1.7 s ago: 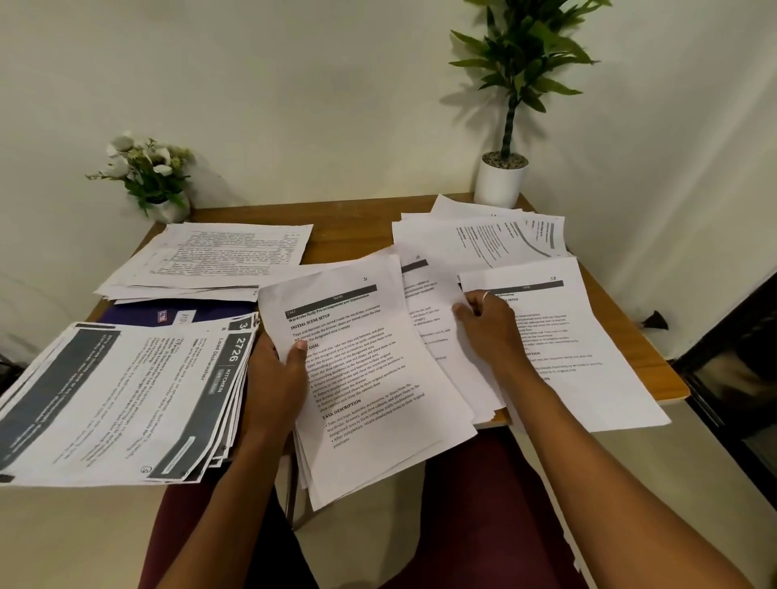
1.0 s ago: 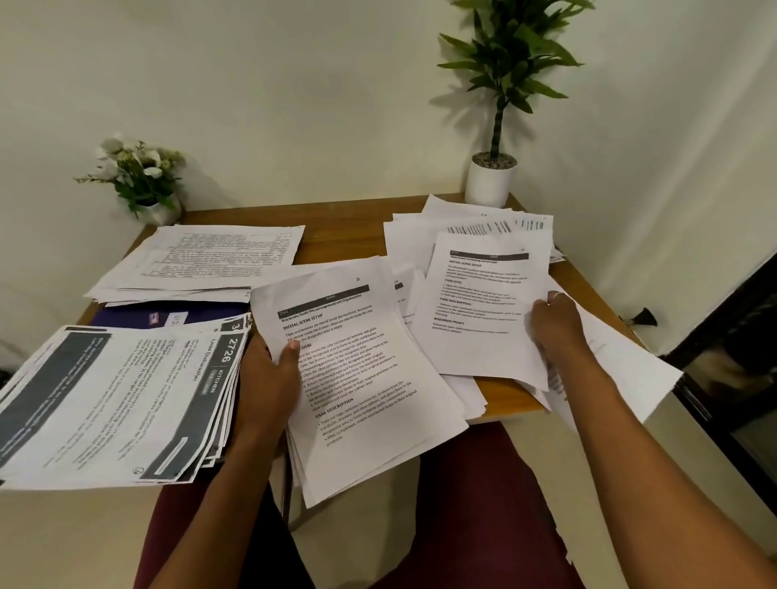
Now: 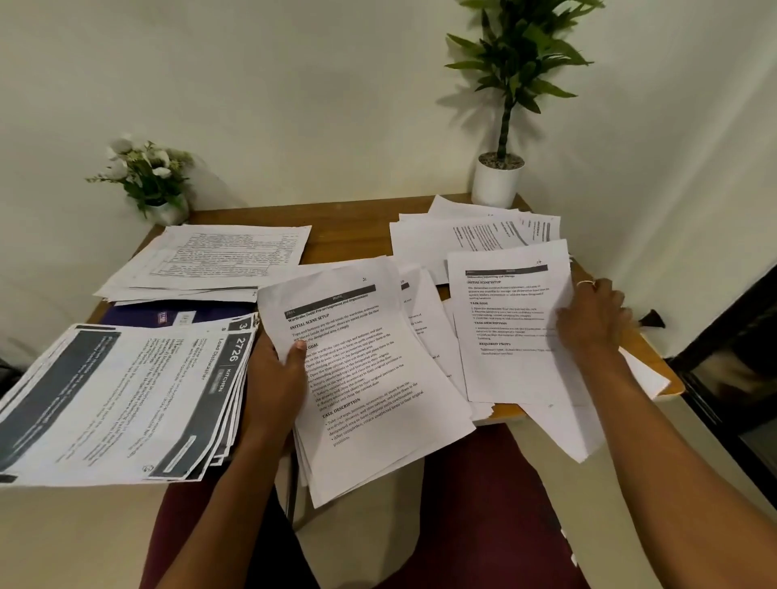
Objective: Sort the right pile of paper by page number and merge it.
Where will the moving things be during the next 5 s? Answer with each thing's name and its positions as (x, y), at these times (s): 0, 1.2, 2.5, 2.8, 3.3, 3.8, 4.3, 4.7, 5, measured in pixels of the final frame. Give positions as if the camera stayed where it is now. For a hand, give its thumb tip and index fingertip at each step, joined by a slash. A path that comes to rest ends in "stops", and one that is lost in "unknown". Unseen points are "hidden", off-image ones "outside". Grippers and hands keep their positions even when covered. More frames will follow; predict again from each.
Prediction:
stack of printed pages: (364, 376) (359, 378) (345, 383) (358, 384) (357, 382) (336, 384) (340, 391) (346, 390) (351, 392)
printed sheet with dark header: (514, 323) (615, 310) stops
printed sheet with dark header: (433, 334) (444, 352) (445, 310) (500, 308) (539, 327) (548, 328) stops
printed sheet with dark header: hidden hidden hidden hidden (442, 338) (442, 338) (429, 344) (435, 332) (441, 315)
left hand: (301, 341)/(292, 325) (295, 332)/(294, 319) (282, 331)/(277, 322) (291, 333)/(294, 328) (299, 332)/(299, 323) (272, 330)/(272, 323) (277, 336)/(269, 329) (283, 338)/(280, 330) (291, 338)/(286, 327)
right hand: (569, 309)/(581, 297) (412, 325)/(442, 306) (471, 280)/(472, 279) (556, 285)/(563, 275) (498, 310)/(504, 293) (461, 322)/(467, 296) (415, 320)/(436, 285) (430, 305)/(443, 316) (440, 291)/(449, 266)

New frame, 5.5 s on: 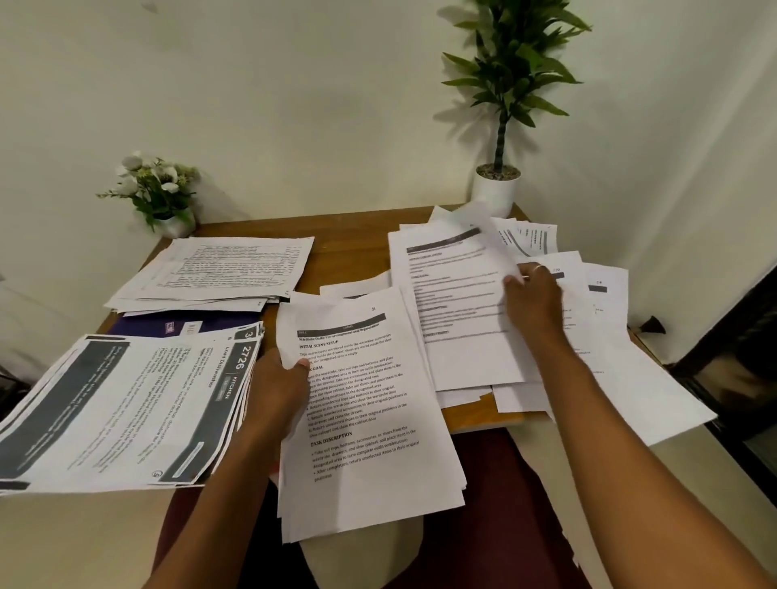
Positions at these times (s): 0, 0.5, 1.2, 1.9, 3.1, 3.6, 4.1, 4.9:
printed sheet with dark header: (464, 304) (531, 335) stops
printed sheet with dark header: hidden (432, 327) (431, 331) (413, 310) (418, 310) (419, 313) (430, 330) (421, 305)
right hand: (513, 276)/(515, 268) (506, 313)/(518, 286) (427, 326)/(439, 306) (398, 312)/(392, 313) (383, 313)/(381, 315) (415, 319)/(422, 306) (409, 315)/(435, 296) (436, 290)/(443, 297)

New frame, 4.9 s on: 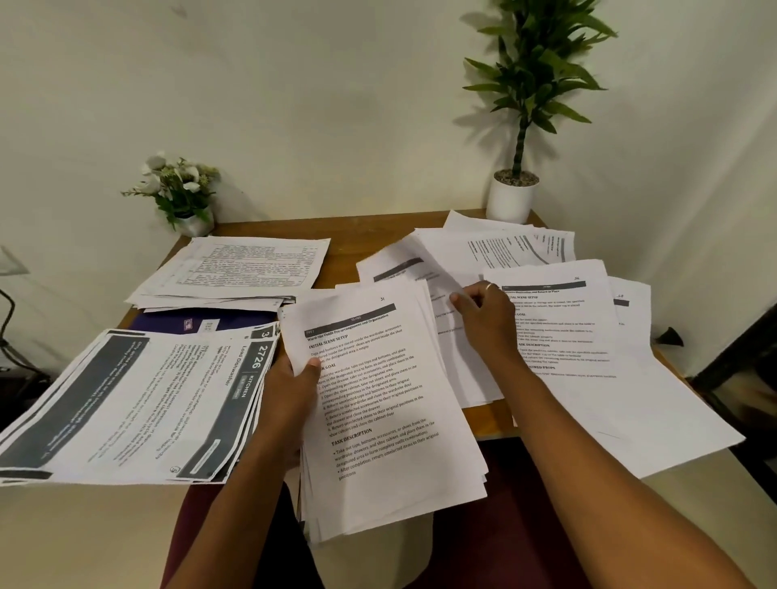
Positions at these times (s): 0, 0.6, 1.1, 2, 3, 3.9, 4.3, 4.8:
stack of printed pages: (380, 407) (371, 375) (382, 401) (382, 405) (380, 401) (385, 399) (388, 405) (395, 392)
printed sheet with dark header: (556, 342) (556, 342) (556, 342) (553, 343) (536, 330) (470, 391) (480, 402) hidden
printed sheet with dark header: (437, 310) (432, 288) hidden hidden hidden hidden hidden hidden
left hand: (315, 357)/(313, 351) (298, 327)/(306, 328) (315, 352)/(311, 338) (321, 353)/(314, 339) (318, 351)/(310, 334) (316, 345)/(292, 336) (328, 348)/(334, 353) (318, 341)/(336, 352)
right hand: (453, 295)/(460, 303) (412, 319)/(404, 318) (427, 309)/(415, 323) (533, 335)/(604, 310) (579, 283)/(585, 287) (429, 326)/(426, 322) (440, 337)/(430, 338) (434, 340)/(423, 334)

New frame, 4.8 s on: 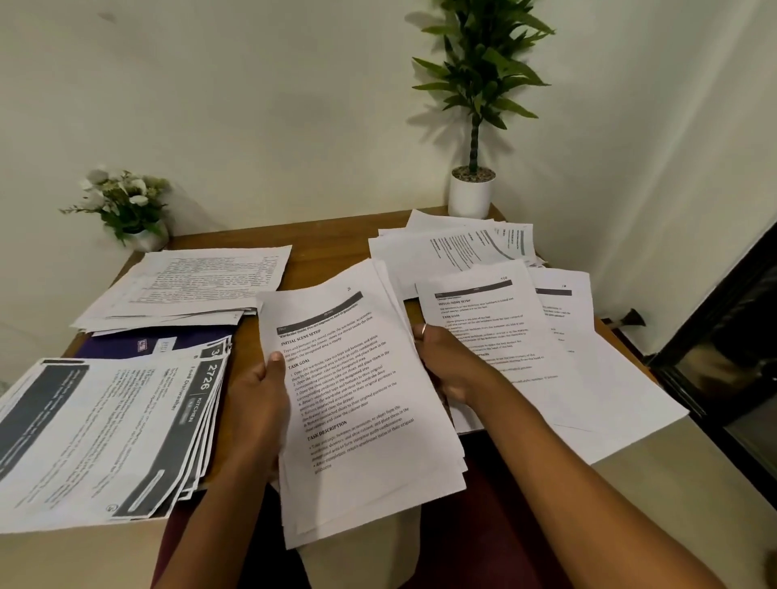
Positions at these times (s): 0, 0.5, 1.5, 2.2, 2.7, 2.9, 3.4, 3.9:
stack of printed pages: (361, 398) (351, 391) (366, 399) (361, 394) (363, 388) (357, 386) (355, 365) (350, 365)
printed sheet with dark header: (569, 313) (569, 313) (566, 312) (547, 257) (438, 253) (415, 263) (359, 252) (418, 200)
left hand: (277, 353)/(297, 363) (272, 356)/(287, 347) (296, 351)/(307, 351) (287, 351)/(299, 348) (285, 356)/(302, 357) (275, 356)/(296, 352) (273, 344)/(287, 337) (274, 350)/(283, 336)
right hand: (397, 342)/(386, 337) (382, 330)/(401, 297) (560, 321)/(586, 292) (579, 229)/(580, 211) (474, 244)/(459, 237) (448, 260)/(431, 249) (385, 245)/(389, 234) (481, 184)/(478, 179)

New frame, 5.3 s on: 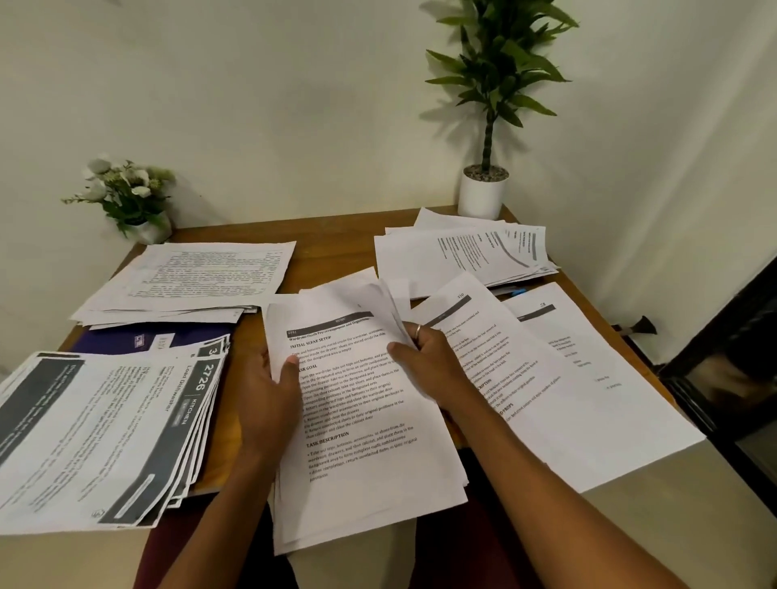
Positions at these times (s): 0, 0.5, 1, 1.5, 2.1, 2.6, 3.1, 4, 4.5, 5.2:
stack of printed pages: (362, 410) (362, 419) (362, 422) (361, 423) (364, 424) (358, 404) (366, 394) (370, 408) (366, 402) (362, 402)
printed sheet with dark header: (500, 370) (500, 370) (500, 370) (500, 370) (500, 370) (500, 370) (500, 370) (493, 368) (490, 375) (451, 401)
left hand: (295, 353)/(281, 333) (291, 360)/(303, 345) (322, 352)/(317, 366) (319, 354)/(320, 367) (306, 358)/(303, 350) (286, 354)/(287, 341) (308, 340)/(301, 320) (318, 360)/(280, 319) (311, 354)/(312, 345) (299, 343)/(299, 337)
right hand: (389, 346)/(382, 329) (395, 368)/(366, 348) (390, 371)/(361, 353) (389, 376)/(362, 358) (394, 320)/(404, 303) (404, 313)/(393, 315) (413, 344)/(403, 340) (474, 329)/(508, 307) (498, 324)/(507, 318) (420, 349)/(418, 329)

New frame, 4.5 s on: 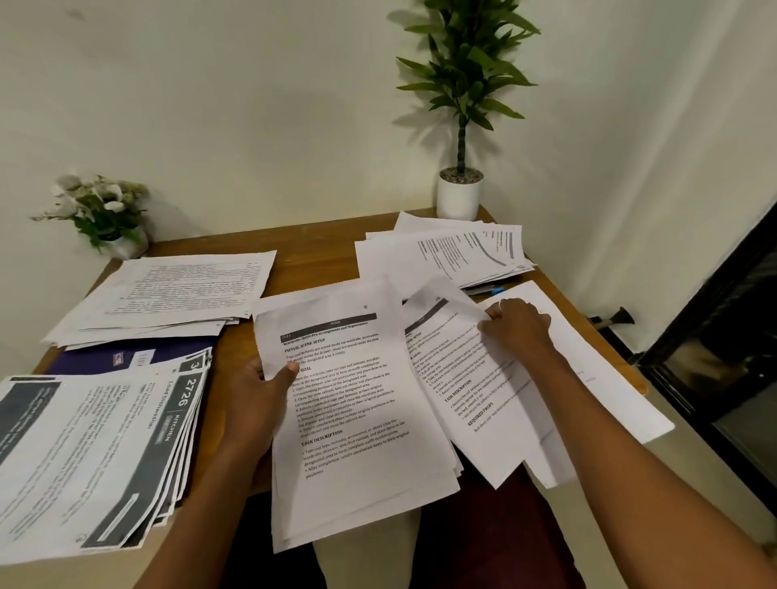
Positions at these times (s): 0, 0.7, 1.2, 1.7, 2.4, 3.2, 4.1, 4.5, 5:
stack of printed pages: (352, 407) (349, 407) (352, 407) (349, 402) (345, 401) (341, 401) (335, 401) (342, 401) (343, 400)
printed sheet with dark header: (467, 374) (430, 396) hidden hidden hidden hidden hidden hidden hidden
printed sheet with dark header: (571, 376) (571, 376) (547, 378) (520, 388) (506, 387) (487, 383) (462, 385) (475, 378) (475, 378)
left hand: (295, 363)/(296, 354) (283, 352)/(282, 346) (294, 368)/(271, 327) (419, 359)/(353, 329) (388, 354)/(379, 349) (347, 333)/(357, 352) (336, 341)/(322, 338) (335, 336)/(327, 334) (347, 333)/(343, 332)
right hand: (479, 322)/(487, 317) (404, 352)/(401, 332) (500, 335)/(551, 317) (508, 337)/(541, 327) (512, 334)/(537, 301) (491, 321)/(510, 270) (422, 330)/(432, 292) (348, 360)/(354, 349) (363, 352)/(375, 360)

